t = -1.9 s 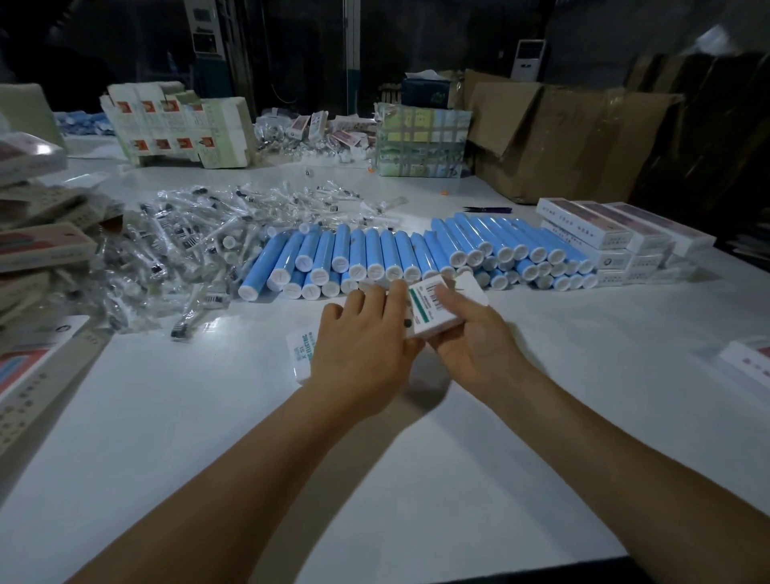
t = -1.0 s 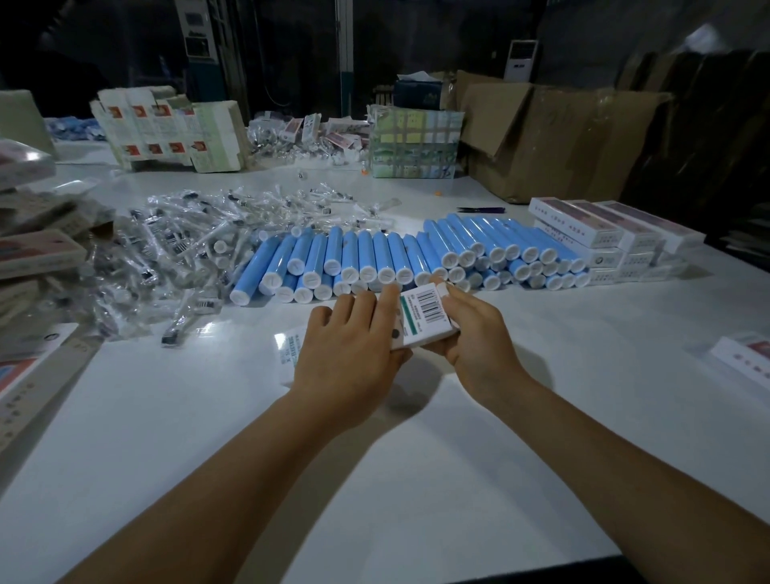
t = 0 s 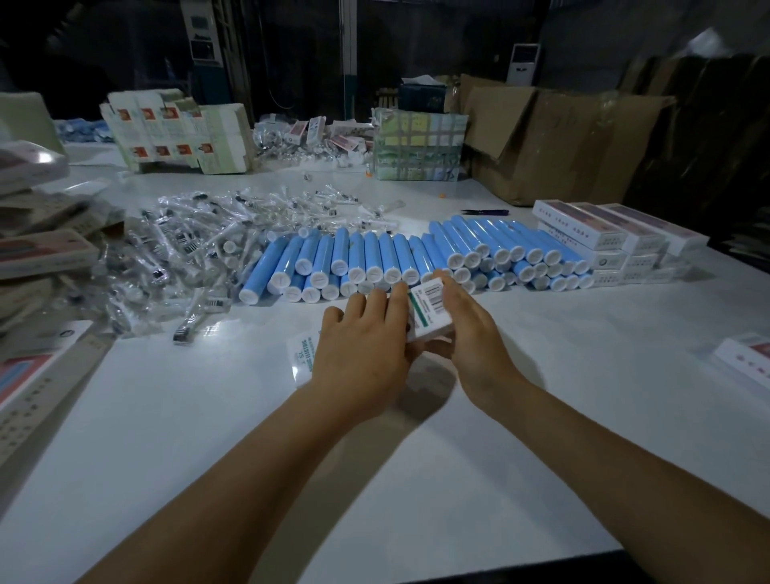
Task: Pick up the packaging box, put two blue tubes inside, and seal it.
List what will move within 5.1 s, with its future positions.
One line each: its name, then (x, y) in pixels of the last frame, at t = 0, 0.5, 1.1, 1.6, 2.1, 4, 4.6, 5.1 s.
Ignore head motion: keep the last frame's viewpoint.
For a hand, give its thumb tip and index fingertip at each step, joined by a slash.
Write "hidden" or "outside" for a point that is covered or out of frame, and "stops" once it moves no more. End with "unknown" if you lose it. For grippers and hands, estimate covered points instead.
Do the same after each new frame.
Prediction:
white and pink packaging box: (373, 331) (344, 316) (488, 242) outside (768, 327) stops
white and pink packaging box: (34, 379) (34, 379) hidden hidden hidden outside (296, 351) (342, 382)
left hand: (425, 329)/(400, 268) (324, 262)/(358, 275) (368, 285)/(395, 295) (372, 303)/(391, 315) (402, 324)/(416, 323) (68, 407)/(17, 384) (310, 317)/(352, 327) (355, 348)/(384, 341)
right hand: (436, 285)/(427, 270) (380, 322)/(376, 282) (497, 272)/(491, 228) outside (751, 325)/(731, 318) (416, 346)/(400, 347) (430, 302)/(413, 314) (419, 327)/(412, 325)

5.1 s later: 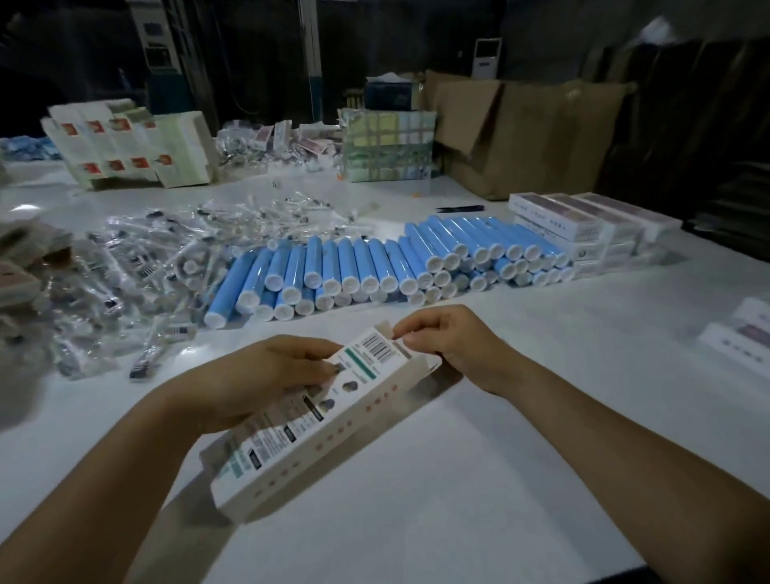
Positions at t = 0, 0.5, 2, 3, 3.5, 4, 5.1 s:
white and pink packaging box: (319, 415) (322, 384) (321, 375) (315, 371) (322, 377) (329, 383) (325, 372)
blue tube with white end: (422, 247) (422, 247) (465, 267) hidden hidden hidden hidden
plastic-wrapped brush head: (149, 356) (149, 356) (149, 356) (149, 356) (138, 363) (243, 265) hidden
left hand: (333, 370)/(364, 359) (392, 379)/(359, 310) (385, 369)/(357, 310) (380, 359)/(347, 300) unknown
right hand: (401, 339)/(393, 338) (409, 325)/(398, 333) (457, 268)/(513, 199) (460, 278)/(440, 297) (131, 363)/(103, 362) (226, 228)/(219, 219) (425, 314)/(407, 288)

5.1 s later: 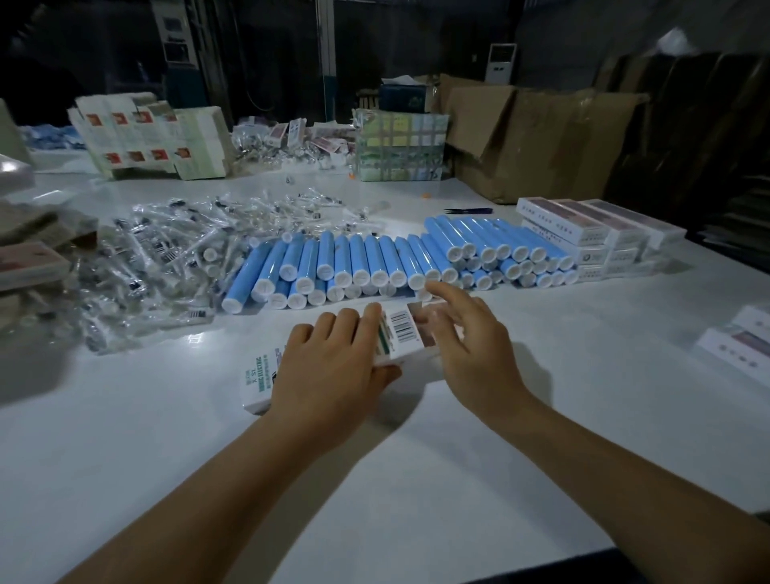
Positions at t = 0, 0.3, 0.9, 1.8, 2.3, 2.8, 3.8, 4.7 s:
left hand: (398, 360)/(371, 299) (384, 342)/(352, 284) (403, 360)/(375, 297) (407, 354)/(371, 298) (400, 369)/(377, 315) (415, 362)/(380, 308) (406, 359)/(369, 302) (400, 349)/(372, 287)
right hand: (434, 305)/(417, 280) (439, 322)/(426, 317) (415, 326)/(426, 288) (439, 297)/(401, 307) (421, 323)/(409, 309) (438, 325)/(415, 307) (418, 339)/(411, 309) (407, 340)/(407, 307)

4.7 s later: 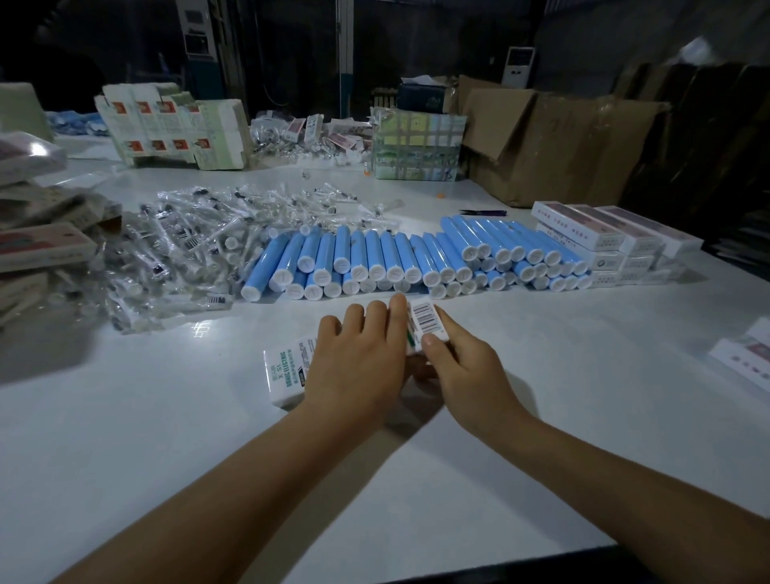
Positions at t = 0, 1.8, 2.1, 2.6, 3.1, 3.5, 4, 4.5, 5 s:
white and pink packaging box: (357, 353) outside outside outside stops
white and pink packaging box: (38, 246) (38, 246) (38, 246) (38, 246) (38, 246) (38, 246) outside (29, 238) (323, 271)
left hand: (414, 342)/(390, 280) (423, 374)/(434, 359) (418, 372)/(438, 361) (419, 370)/(423, 397) (423, 363)/(425, 382) (131, 275)/(128, 291) outside (50, 250)/(26, 214) (331, 273)/(334, 268)
right hand: (423, 334)/(423, 302) outside outside (409, 316)/(399, 317) (400, 368)/(384, 358) (412, 354)/(394, 352) (416, 360)/(393, 356) (405, 348)/(387, 351) (428, 300)/(406, 310)

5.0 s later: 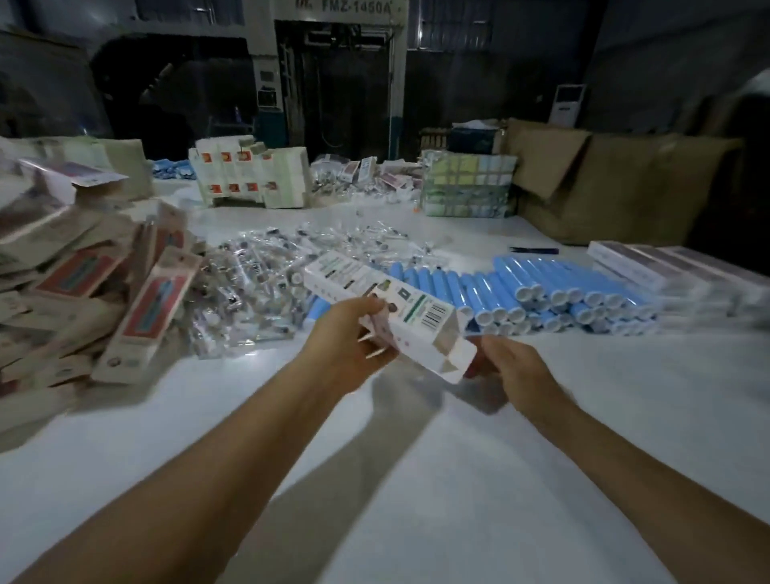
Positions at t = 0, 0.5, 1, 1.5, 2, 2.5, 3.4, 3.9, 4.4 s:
white and pink packaging box: (385, 311) (419, 321) (414, 369) (428, 387) (431, 386) (417, 376) (419, 386) (425, 386) (431, 387)
blue tube with white end: (511, 278) (511, 278) (511, 278) (506, 290) (509, 282) (562, 329) hidden hidden hidden
plastic-wrapped brush head: hidden hidden hidden (263, 331) (263, 331) (263, 331) (263, 331) (229, 338) (454, 280)
left hand: (389, 311)/(391, 306) (468, 359)/(469, 370) (472, 386)/(435, 323) (486, 391)/(462, 352) (488, 386)/(463, 350) (481, 378)/(448, 338) (473, 382)/(450, 348) unknown
right hand: (481, 340)/(459, 349) (495, 347)/(482, 327) (489, 351)/(474, 354) (502, 267)/(504, 261) (491, 271)/(502, 269) (568, 322)/(629, 284) (397, 290)/(392, 308) (247, 334)/(225, 324) (457, 252)/(453, 245)

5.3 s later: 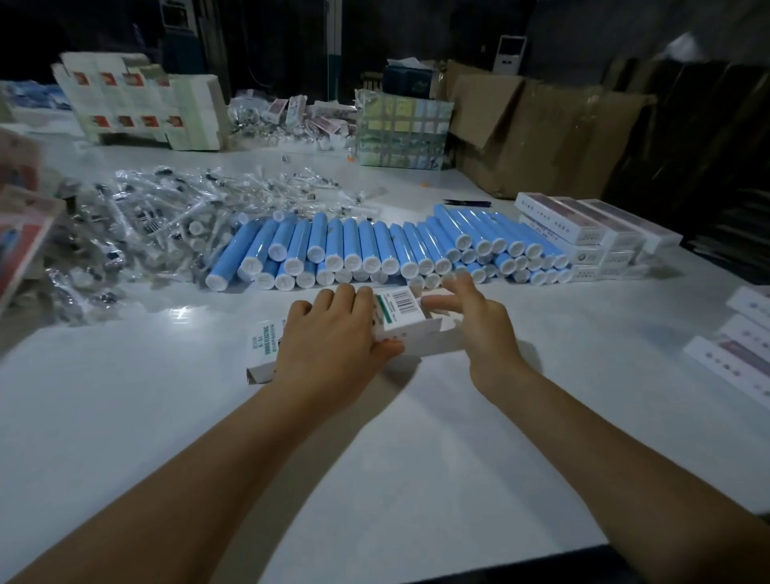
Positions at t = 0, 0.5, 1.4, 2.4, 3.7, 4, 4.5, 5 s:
white and pink packaging box: (343, 334) (330, 329) (343, 341) (356, 338) (361, 337) (352, 339) (344, 338) (344, 256)
left hand: (403, 332)/(370, 285) (390, 322)/(355, 274) (406, 340)/(373, 298) (412, 337)/(380, 284) (409, 341)/(381, 292) (401, 339)/(381, 289) (397, 331)/(370, 274) (373, 242)/(366, 261)
right hand: (455, 271)/(419, 293) (447, 289)/(429, 299) (413, 313)/(408, 316) (423, 301)/(406, 313) (436, 297)/(413, 286) (415, 308)/(410, 285) (401, 311)/(396, 288) (433, 291)/(406, 291)

